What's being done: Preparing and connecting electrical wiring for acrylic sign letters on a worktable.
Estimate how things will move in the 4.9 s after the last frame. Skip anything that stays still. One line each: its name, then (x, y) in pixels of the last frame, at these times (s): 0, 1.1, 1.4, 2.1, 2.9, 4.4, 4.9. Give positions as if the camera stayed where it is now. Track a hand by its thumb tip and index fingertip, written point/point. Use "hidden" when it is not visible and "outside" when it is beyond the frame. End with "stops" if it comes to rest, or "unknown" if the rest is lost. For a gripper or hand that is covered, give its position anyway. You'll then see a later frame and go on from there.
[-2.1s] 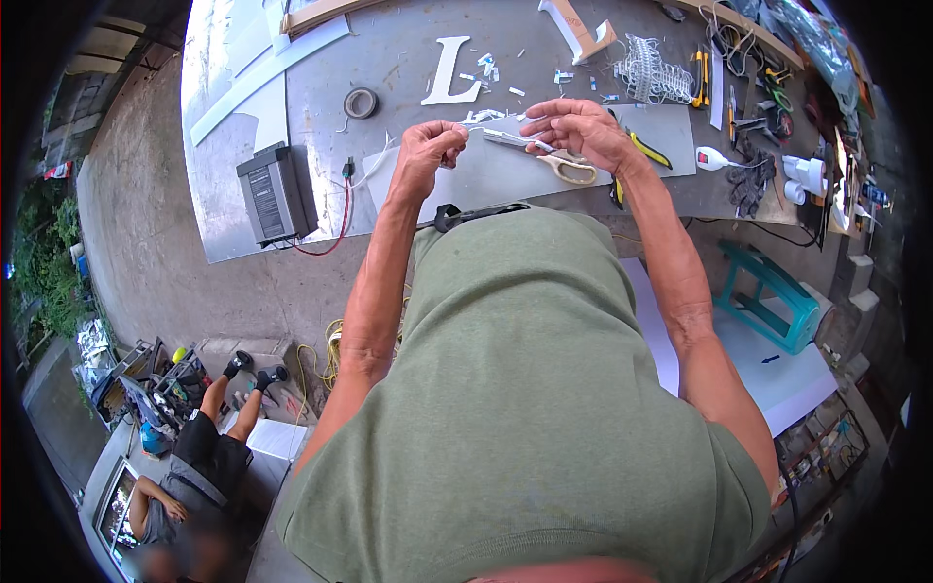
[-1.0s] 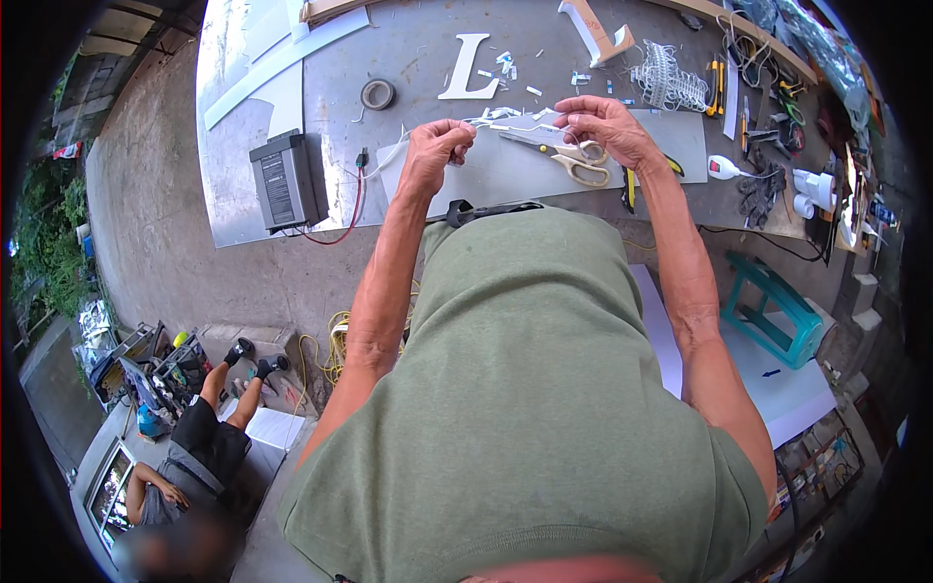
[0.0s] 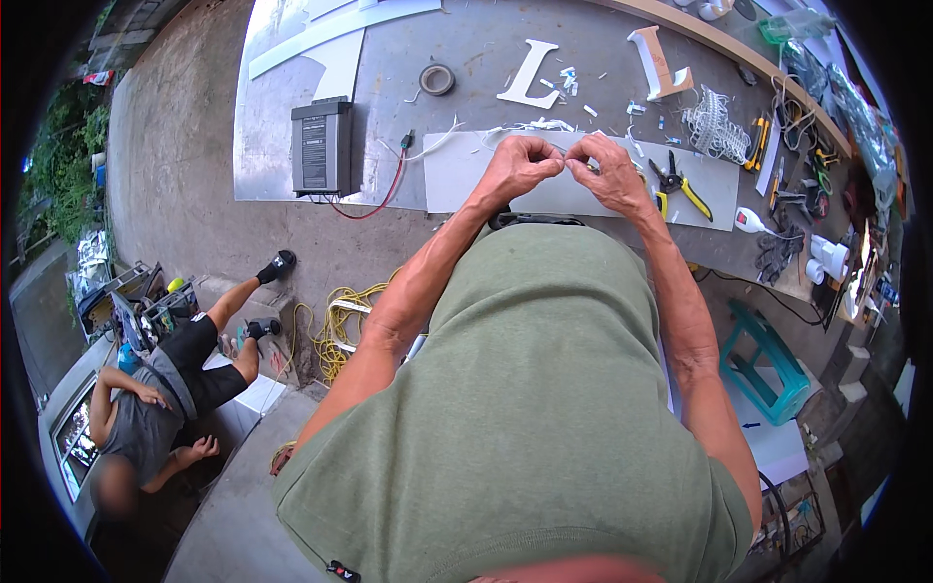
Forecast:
cream-handled scissors: hidden (609, 168) (622, 172) (598, 201) (596, 214) (579, 167) (574, 157)
short white LED module string: (563, 157) (528, 129) (527, 126) (525, 129) (522, 128) (530, 125) (541, 121)
white LED module string with blue backing: hidden (587, 115) (582, 107) (583, 105) (579, 99) (582, 92) (587, 95)
left hand: (560, 164)/(555, 166) (528, 120)/(529, 124) (527, 114)/(529, 118) (524, 113)/(524, 115) (518, 106)/(517, 109) (531, 103)/(533, 107) (547, 112)/(546, 116)
right hand: (571, 164)/(573, 160) (628, 196)/(632, 172) (625, 209)/(630, 180) (605, 218)/(609, 192) (623, 233)/(620, 205) (585, 197)/(582, 193) (579, 185)/(578, 186)

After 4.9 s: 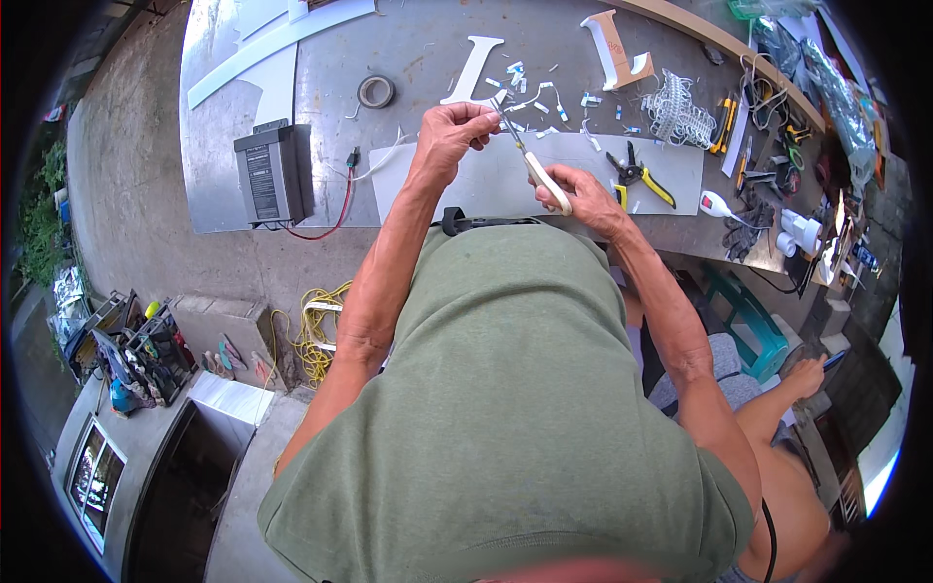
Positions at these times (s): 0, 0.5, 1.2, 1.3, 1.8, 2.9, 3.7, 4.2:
cream-handled scissors: (529, 157) (525, 155) (526, 154) (525, 153) (595, 173) (614, 195) stops
short white LED module string: (491, 125) (494, 127) (496, 127) (495, 127) (420, 132) (464, 136) (527, 151) (530, 154)
left hand: (497, 115)/(496, 119) (500, 119)/(497, 122) (502, 118)/(499, 122) (500, 118)/(497, 122) (398, 175)/(394, 173) (559, 161)/(555, 146) (529, 162)/(529, 155) (521, 156)/(528, 148)
right hand: (535, 191)/(534, 186) (528, 189)/(532, 183) (525, 192)/(529, 183) (524, 192)/(531, 188) (604, 206)/(613, 198) (602, 172)/(602, 160) (541, 161)/(537, 152) (543, 158)/(539, 153)

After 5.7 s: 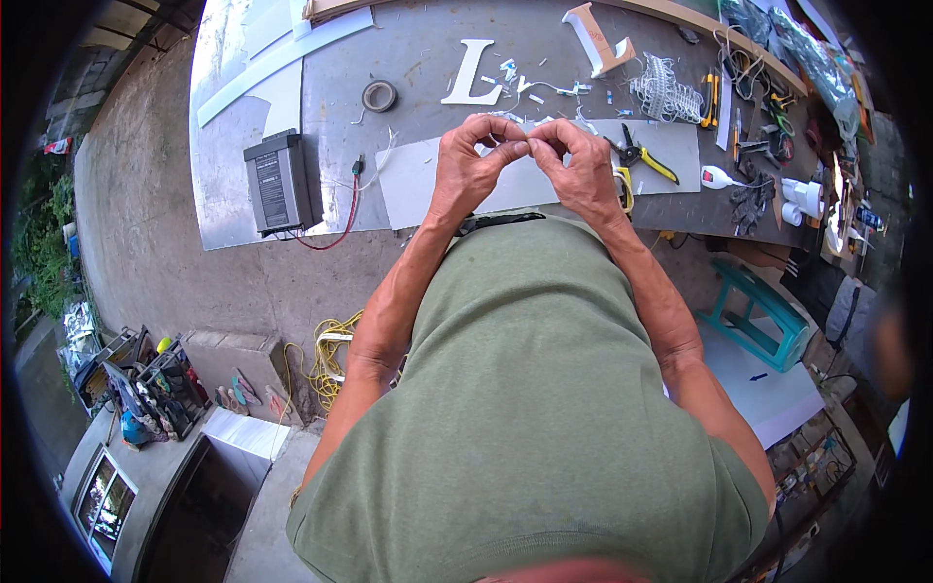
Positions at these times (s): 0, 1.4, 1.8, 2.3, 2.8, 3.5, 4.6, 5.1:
left hand: (526, 146)/(521, 139) (524, 144)/(516, 137) (511, 135)/(509, 138) (500, 127)/(500, 122) (518, 149)/(513, 146) (522, 148)/(518, 149) (523, 150)/(519, 151) (519, 154)/(515, 158)

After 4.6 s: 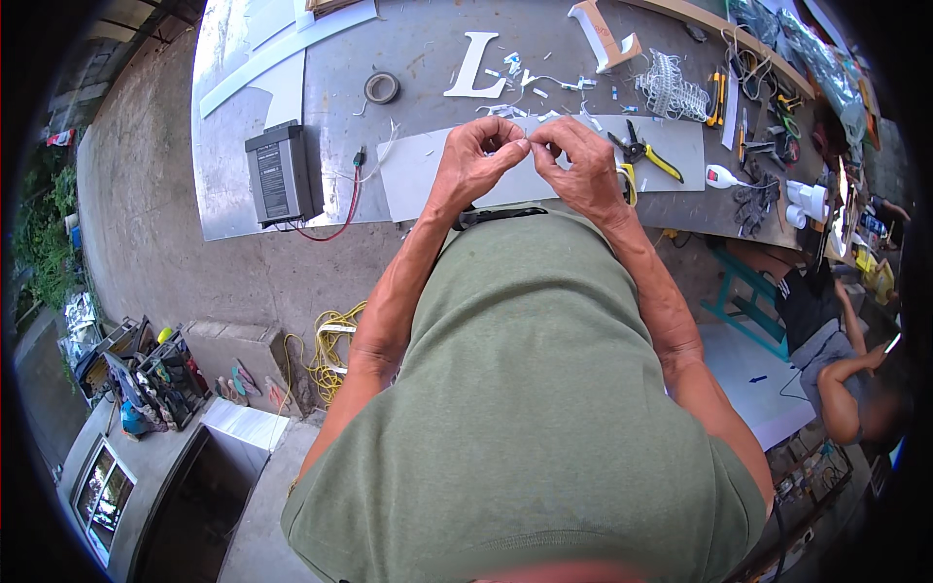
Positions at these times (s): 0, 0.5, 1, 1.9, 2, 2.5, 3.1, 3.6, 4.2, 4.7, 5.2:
short white LED module string: (520, 140) (511, 146) (501, 154) (521, 160) (521, 160) (513, 169) (515, 186) (510, 193) (515, 192) (510, 194) (476, 172)
left hand: (525, 143)/(521, 144) (521, 147)/(517, 151) (512, 157)/(511, 160) (523, 160)/(522, 165) (523, 160)/(522, 166) (519, 170)/(519, 171) (533, 182)/(529, 184) (534, 172)/(532, 174) (535, 179)/(535, 182) (530, 177)/(530, 183) (490, 139)/(498, 132)
right hand: (540, 148)/(540, 141) (534, 153)/(538, 148) (609, 119)/(614, 122) (538, 164)/(537, 156) (538, 164)/(538, 157) (637, 124)/(636, 121) (553, 172)/(549, 168) (555, 172)/(553, 168) (552, 178)/(549, 173) (605, 131)/(609, 127) (660, 124)/(650, 106)

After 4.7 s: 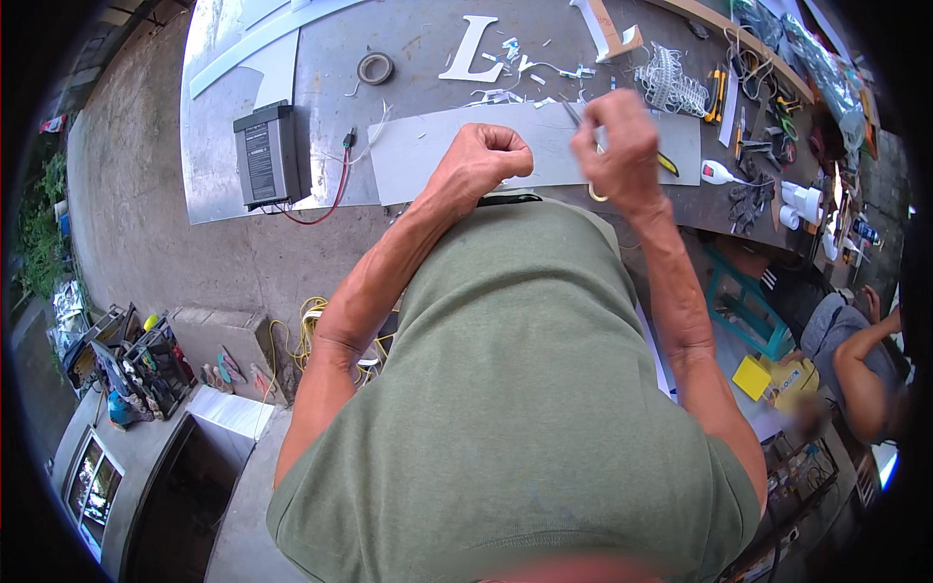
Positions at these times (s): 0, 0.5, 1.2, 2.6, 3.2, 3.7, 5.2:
short white LED module string: (503, 179) (469, 156) (467, 151) (454, 155) (453, 164) (453, 161) (458, 152)
thin white lead wire: (375, 138) (375, 138) (375, 138) (397, 125) (478, 137) (457, 137) (440, 128)
left hand: (525, 163)/(525, 169) (485, 123)/(494, 116) (478, 130)/(474, 123) (403, 112)/(397, 109) (483, 132)/(479, 134) (468, 136)/(468, 134) (441, 128)/(438, 129)
right hand: (604, 120)/(608, 116) (659, 116)/(649, 98) (562, 150)/(561, 144) (549, 123)/(545, 117) (508, 120)/(492, 98) (519, 123)/(516, 115) (496, 120)/(497, 114)

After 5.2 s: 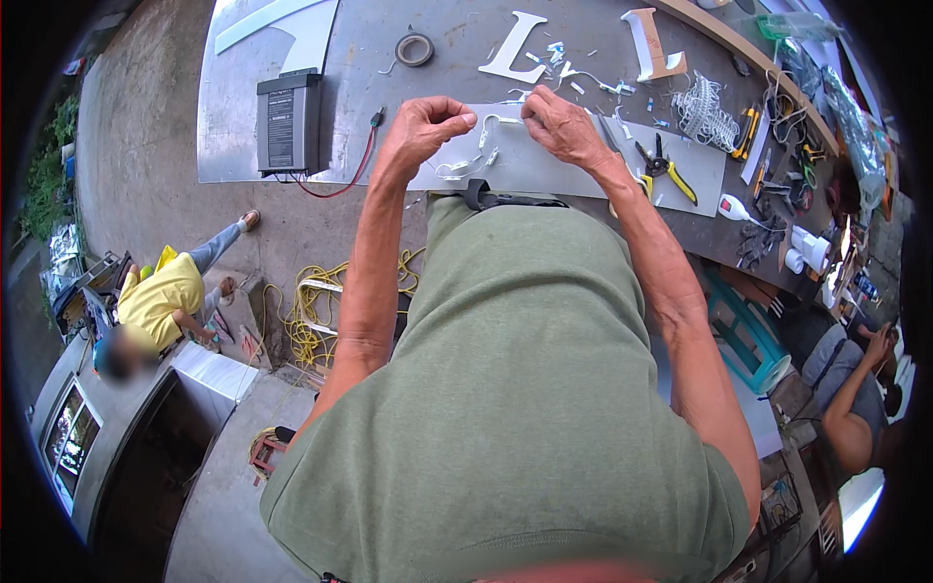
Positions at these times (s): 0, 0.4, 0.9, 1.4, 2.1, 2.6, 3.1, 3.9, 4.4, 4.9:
short white LED module string: (484, 146) (505, 155) (519, 159) (523, 158) (520, 157) (510, 155) (511, 151) (509, 140) (519, 143) (536, 154)
thin white lead wire: (475, 122) (510, 141) (531, 162) (535, 166) (532, 162) (526, 123) (530, 116) (526, 99) (478, 138) (492, 168)
left hand: (474, 122)/(470, 121) (507, 141)/(507, 145) (524, 153)/(526, 146) (529, 161)/(531, 152) (532, 154)/(532, 150) (527, 117)/(524, 116) (531, 114)/(528, 112) (515, 86)/(511, 81) (542, 89)/(538, 86) (564, 133)/(556, 132)
right hand: (528, 121)/(530, 115) (541, 138)/(541, 130) (563, 149)/(554, 128) (555, 158)/(553, 146) (557, 160)/(561, 154) (560, 151)/(555, 142) (549, 160)/(547, 134) (570, 137)/(574, 136) (578, 150)/(581, 144) (585, 158)/(586, 149)

